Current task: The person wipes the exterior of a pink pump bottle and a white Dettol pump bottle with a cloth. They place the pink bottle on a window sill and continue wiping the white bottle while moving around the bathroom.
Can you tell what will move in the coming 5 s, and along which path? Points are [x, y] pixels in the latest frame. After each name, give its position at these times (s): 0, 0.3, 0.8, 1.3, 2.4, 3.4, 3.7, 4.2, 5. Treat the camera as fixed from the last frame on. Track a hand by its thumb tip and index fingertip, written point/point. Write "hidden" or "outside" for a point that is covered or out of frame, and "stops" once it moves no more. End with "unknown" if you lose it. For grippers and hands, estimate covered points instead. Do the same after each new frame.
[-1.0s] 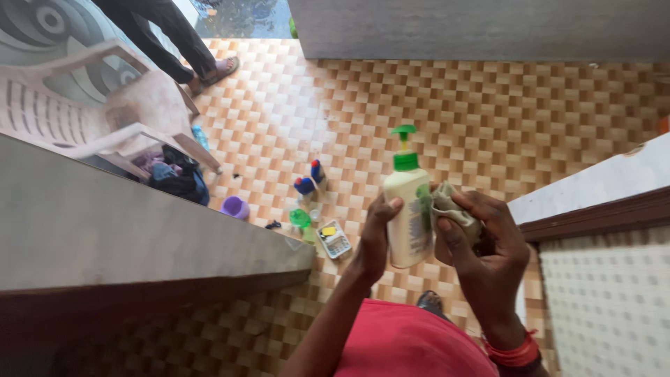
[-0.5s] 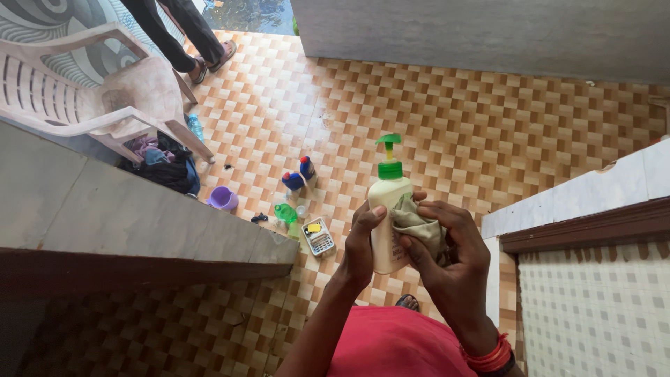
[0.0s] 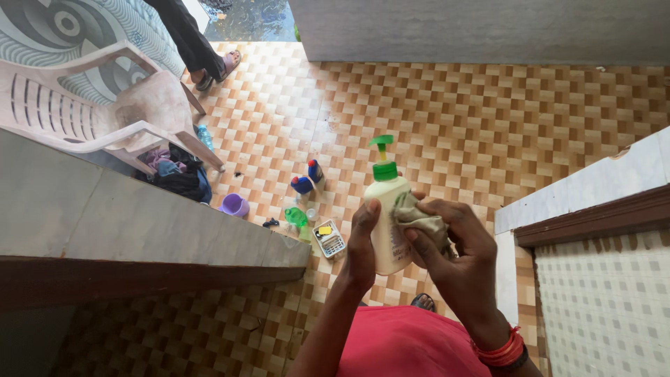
white Dettol bottle with green pump: [388, 213] [380, 215] [376, 215] [377, 214] [392, 240] [253, 375] outside outside outside
crumpled beige cloth: [424, 225] [413, 231] [408, 234] [407, 235] [424, 261] outside outside outside outside
left hand: [369, 200]/[412, 192] [362, 203]/[405, 196] [356, 203]/[400, 198] [361, 202]/[400, 196] [391, 233]/[414, 222] [224, 355]/[292, 361] outside outside outside
right hand: [410, 234]/[420, 207] [400, 239]/[409, 211] [393, 244]/[401, 216] [392, 247]/[400, 219] [409, 272]/[417, 245] outside outside outside outside

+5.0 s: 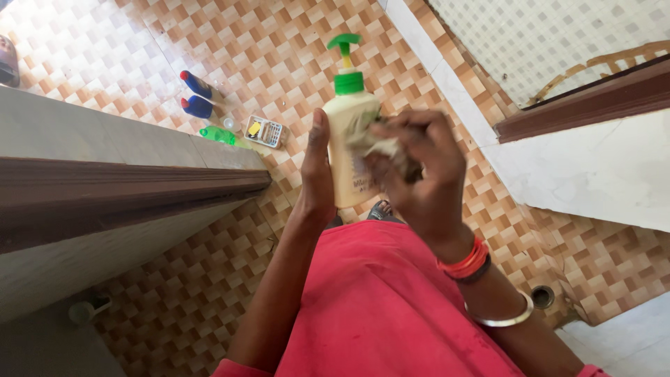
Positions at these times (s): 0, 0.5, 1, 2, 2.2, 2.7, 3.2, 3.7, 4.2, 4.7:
white Dettol bottle with green pump: [352, 134] [351, 134] [340, 123] [304, 118] [313, 108] outside outside outside outside outside
crumpled beige cloth: [385, 150] [372, 166] [352, 160] [353, 64] [332, 32] outside outside outside outside outside
left hand: [311, 116]/[371, 109] [311, 117]/[375, 117] [339, 109]/[339, 93] [326, 139]/[328, 87] [323, 134]/[327, 92] outside outside outside outside outside
right hand: [369, 153]/[375, 125] [372, 171]/[361, 149] [359, 158]/[354, 138] [373, 42]/[383, 29] [310, 58]/[318, 48] outside outside outside outside outside

